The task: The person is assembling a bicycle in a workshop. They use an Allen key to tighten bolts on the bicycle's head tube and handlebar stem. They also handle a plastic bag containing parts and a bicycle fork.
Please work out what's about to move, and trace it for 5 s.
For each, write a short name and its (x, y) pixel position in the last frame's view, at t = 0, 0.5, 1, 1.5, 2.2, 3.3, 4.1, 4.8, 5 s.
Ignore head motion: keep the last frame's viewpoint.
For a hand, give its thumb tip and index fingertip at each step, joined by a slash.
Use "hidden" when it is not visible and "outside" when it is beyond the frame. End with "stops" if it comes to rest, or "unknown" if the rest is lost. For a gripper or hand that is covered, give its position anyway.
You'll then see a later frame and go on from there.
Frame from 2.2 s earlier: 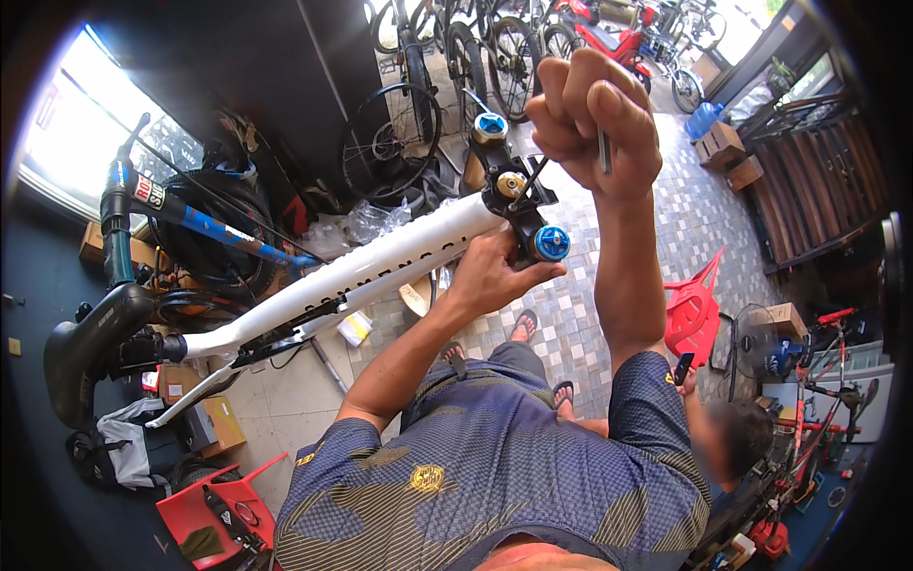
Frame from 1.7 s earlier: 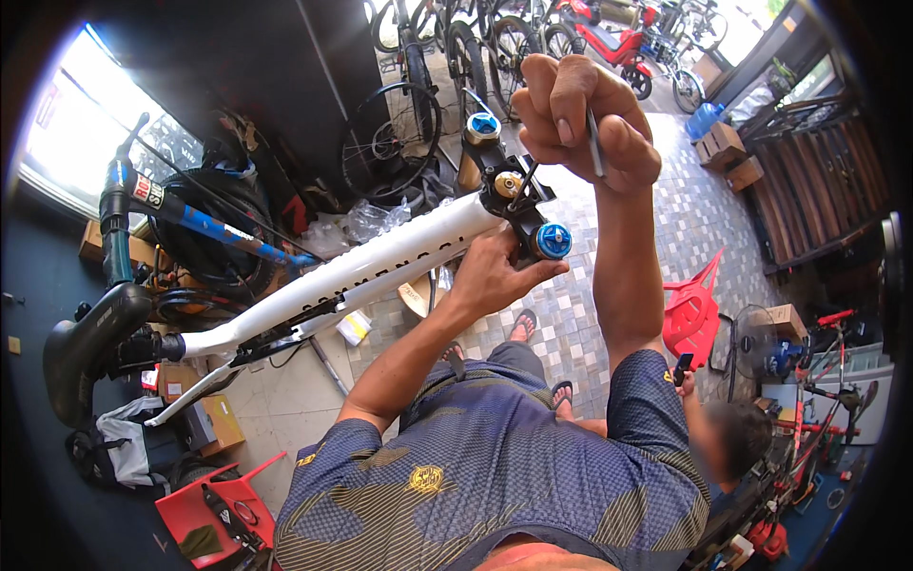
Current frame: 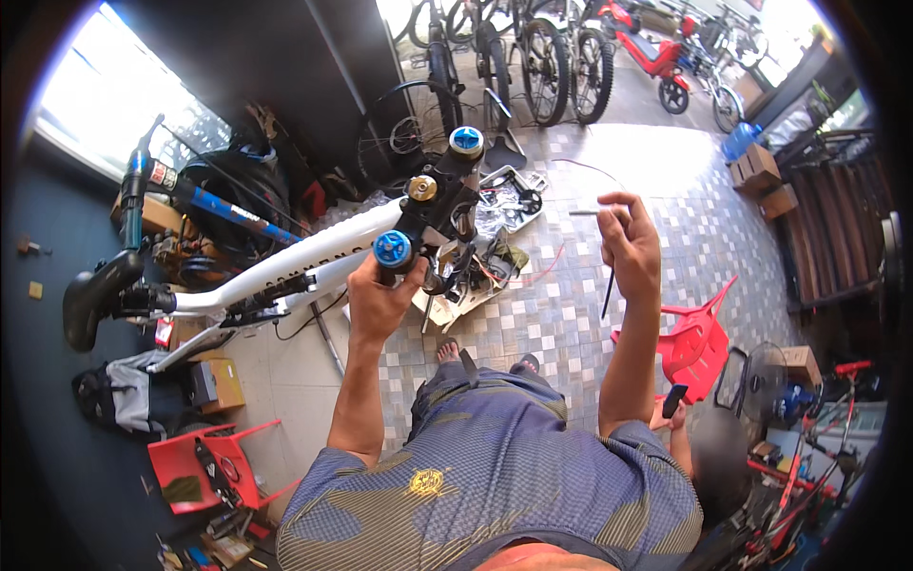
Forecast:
black Allen key: (611, 283) (619, 321) (607, 371) (620, 341) (646, 344) (624, 207) hidden hidden hidden
white bicycle frame with suspension fork: (378, 228) (388, 226) (359, 238) (377, 229) (388, 232) stops
left hand: (428, 265)/(413, 254) (483, 230)/(452, 230) (426, 253)/(409, 252) (464, 242)/(434, 234) (453, 287)/(444, 289) (545, 216)/(552, 209) (582, 185)/(587, 186) (584, 184)/(592, 187) (576, 188)/(586, 191)
right hand: (602, 208)/(601, 199) (601, 264)/(597, 259) (583, 331)/(566, 318) (588, 310)/(578, 298) (613, 298)/(605, 291) (585, 183)/(574, 174) (582, 125)/(571, 130) (583, 139)/(573, 145) (580, 145)/(570, 152)

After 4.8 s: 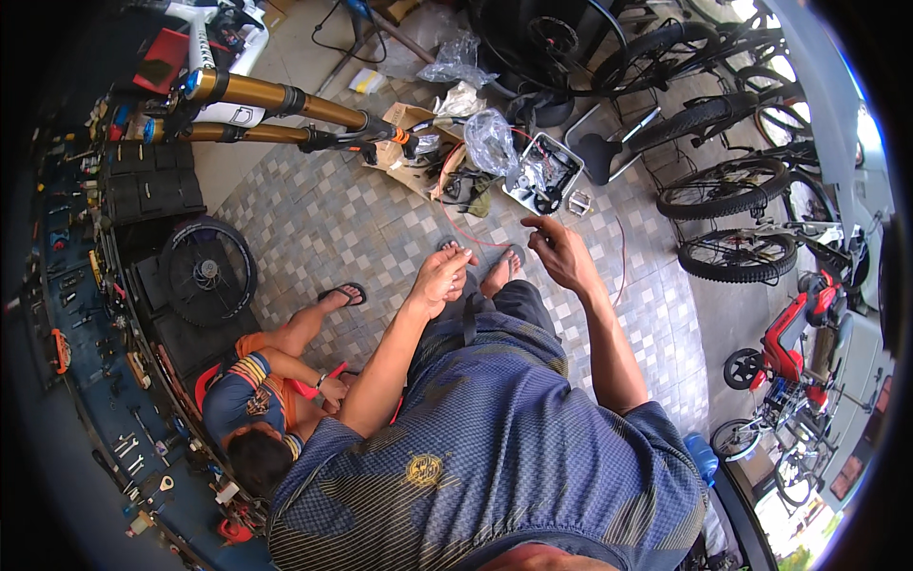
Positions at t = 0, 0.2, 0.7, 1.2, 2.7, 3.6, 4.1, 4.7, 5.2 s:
small clear plastic bag with clamps: hidden hidden (424, 147) (424, 147) (415, 178) (483, 180) (485, 198) (502, 190) (502, 192)
left hand: (467, 251)/(471, 263) (462, 241)/(466, 255) (445, 211)/(441, 215) (435, 198)/(428, 192) (412, 173)/(404, 173) (479, 180)/(477, 179) (475, 207)/(465, 206) (451, 157)/(445, 152) (457, 178)/(447, 181)
right hand: (537, 236)/(527, 222) (531, 233)/(521, 222) (472, 217)/(468, 210) (487, 190)/(484, 185) (489, 206)/(486, 202) (483, 181)/(484, 176) (490, 193)/(490, 192) (493, 183)/(501, 193) (491, 184)/(503, 193)

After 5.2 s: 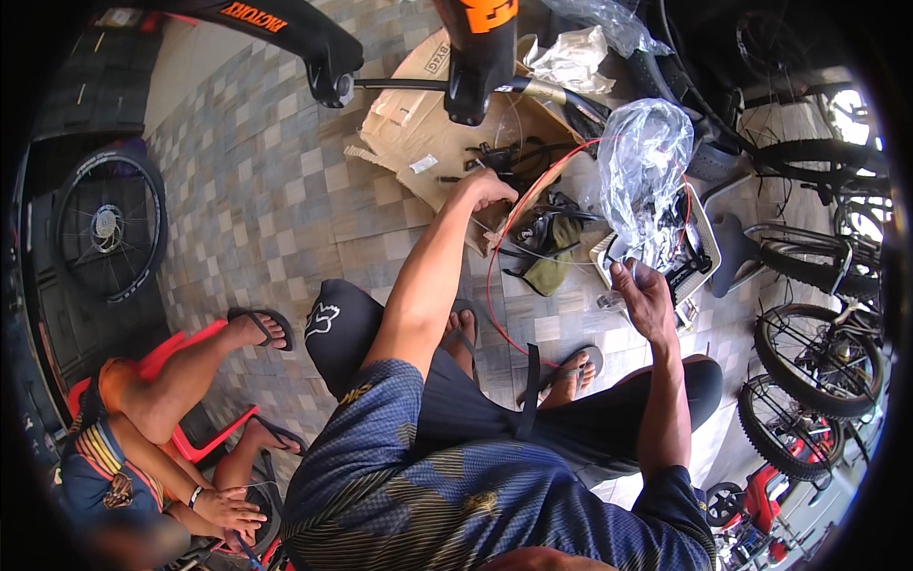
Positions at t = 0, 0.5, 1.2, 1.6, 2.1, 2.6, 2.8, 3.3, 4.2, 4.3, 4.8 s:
small clear plastic bag with clamps: (616, 283) (621, 284) (624, 284) (625, 273) (625, 272) (658, 255) (660, 256) (662, 254) (661, 269) (655, 270) (673, 271)
small clear plastic bag: hidden hidden hidden (491, 208) (582, 263) (646, 228) (648, 231) (655, 219) (639, 273) (640, 270) (667, 267)
left hand: (514, 199)/(494, 197) (470, 142)/(455, 125) (501, 191)/(479, 200) (483, 203)/(482, 198) (594, 228)/(594, 237) (635, 217)/(633, 206) (639, 188)/(623, 198) (634, 166)/(623, 190) (640, 218)/(636, 242) (645, 204)/(643, 230) (637, 210)/(643, 272)
right hand: (614, 265)/(623, 290) (616, 268)/(624, 289) (624, 265)/(634, 290) (632, 257)/(637, 278) (625, 257)/(610, 250) (689, 239)/(666, 252) (693, 241)/(670, 254) (704, 243)/(680, 257) (676, 270)/(680, 280) (661, 278)/(672, 277) (696, 263)/(683, 264)

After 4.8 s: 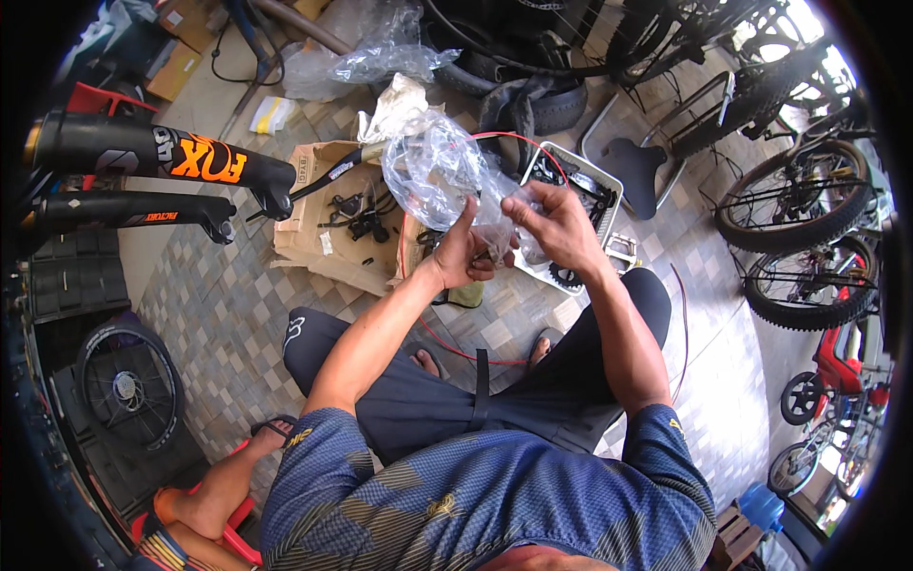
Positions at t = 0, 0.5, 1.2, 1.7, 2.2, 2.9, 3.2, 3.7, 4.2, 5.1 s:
small clear plastic bag with clamps: (525, 221) (545, 183) (518, 210) (497, 199) (473, 208) (500, 220) (508, 206) (507, 189) (504, 206) (512, 198)
small clear plastic bag: (494, 221) (511, 175) (392, 214) (381, 229) (370, 245) stops
gold stem clamp: hidden hidden hidden hidden hidden (476, 244) (469, 238) (462, 220) (466, 238) (443, 212)
gold stem clamp: hidden hidden hidden hidden hidden hidden hidden (490, 193) (483, 222) hidden
left hand: (465, 195)/(509, 239) (483, 200)/(480, 214) (378, 210)/(365, 205) (432, 211)/(435, 207) (465, 195)/(464, 194) (473, 199)/(495, 219) (485, 204)/(482, 209) (453, 184)/(469, 202) (469, 195)/(479, 208) (435, 172)/(453, 195)
right hand: (510, 201)/(514, 210) (555, 157)/(542, 171) (529, 168)/(530, 181) (497, 194)/(486, 176) (475, 215)/(476, 199) (513, 195)/(511, 212) (500, 186)/(524, 207) (510, 189)/(515, 185) (501, 181)/(507, 186) (490, 198)/(506, 187)

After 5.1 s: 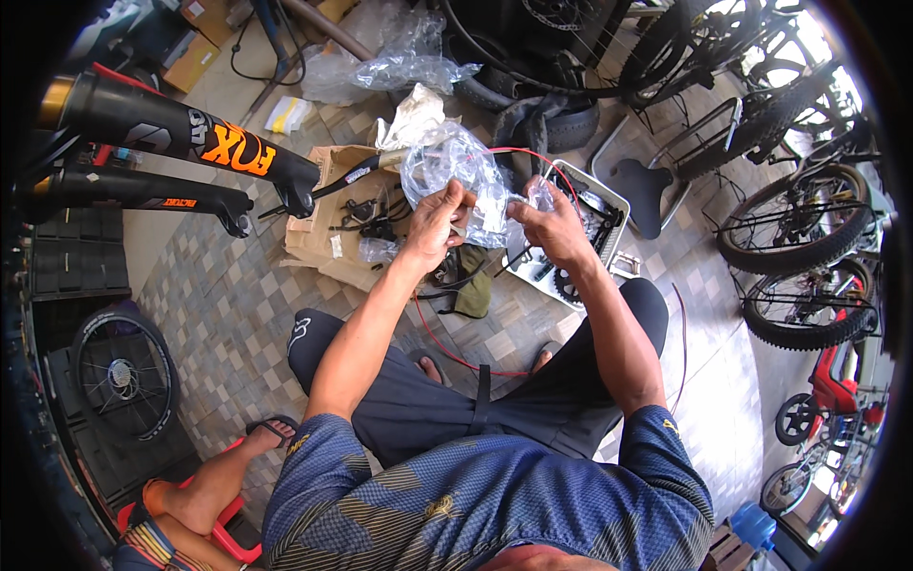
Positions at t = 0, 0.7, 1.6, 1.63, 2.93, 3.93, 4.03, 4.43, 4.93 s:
small clear plastic bag with clamps: (525, 211) (524, 202) (504, 242) (469, 264) (444, 285) stops
black and gold handlebar: (389, 160) (389, 160) (389, 160) (389, 160) (389, 160) (383, 155) (386, 151) (394, 185) (369, 205)
gold stem clamp: (459, 221) (458, 214) (398, 212) (400, 208) (381, 155) (379, 131) (382, 128) (372, 164) (335, 193)
gold stem clamp: hidden (496, 207) hidden hidden (537, 209) (562, 212) (559, 207) (556, 207) (550, 201)
left hand: (454, 182)/(470, 206) (483, 212)/(476, 214) (392, 183)/(392, 202) (389, 182)/(390, 205) (381, 147)/(380, 132) (394, 163)/(381, 148) (396, 159)/(382, 146) (400, 191)/(377, 180) (376, 213)/(346, 208)
right hand: (506, 210)/(521, 201) (503, 201)/(521, 199) (503, 215)/(510, 216) (481, 234)/(487, 224) (533, 219)/(525, 201) (572, 204)/(550, 202) (571, 202)/(548, 202) (560, 199)/(537, 202) (552, 190)/(528, 189)

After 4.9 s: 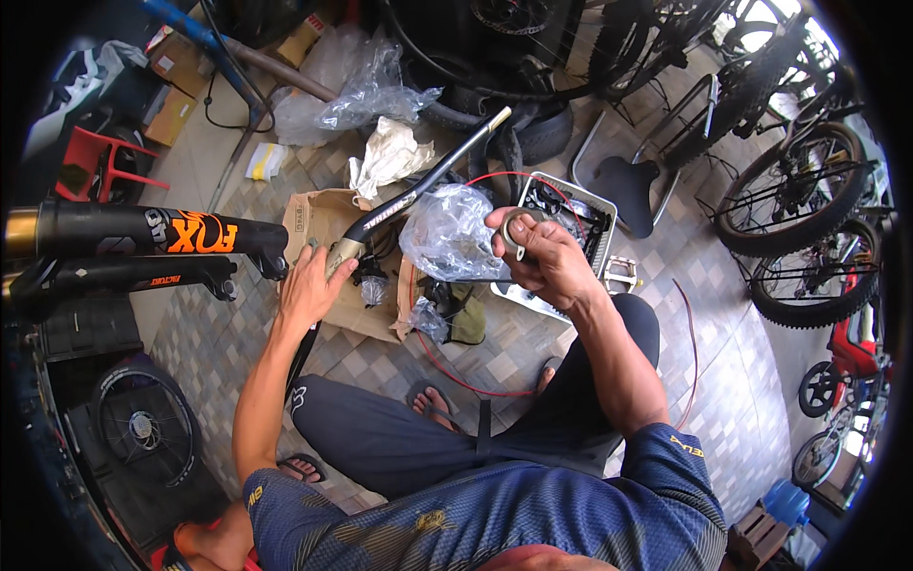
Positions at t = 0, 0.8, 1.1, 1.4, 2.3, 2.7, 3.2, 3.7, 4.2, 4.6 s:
black and gold handlebar: (342, 257) (362, 265) (265, 472) hidden hidden hidden hidden hidden hidden hidden
gold stem clamp: (515, 233) (740, 58) hidden hidden hidden hidden hidden hidden hidden hidden
left hand: (352, 262)/(325, 259) (341, 239)/(377, 303) (77, 367)/outside unknown
right hand: (514, 221)/(491, 224) (719, 27)/(693, 9) unknown

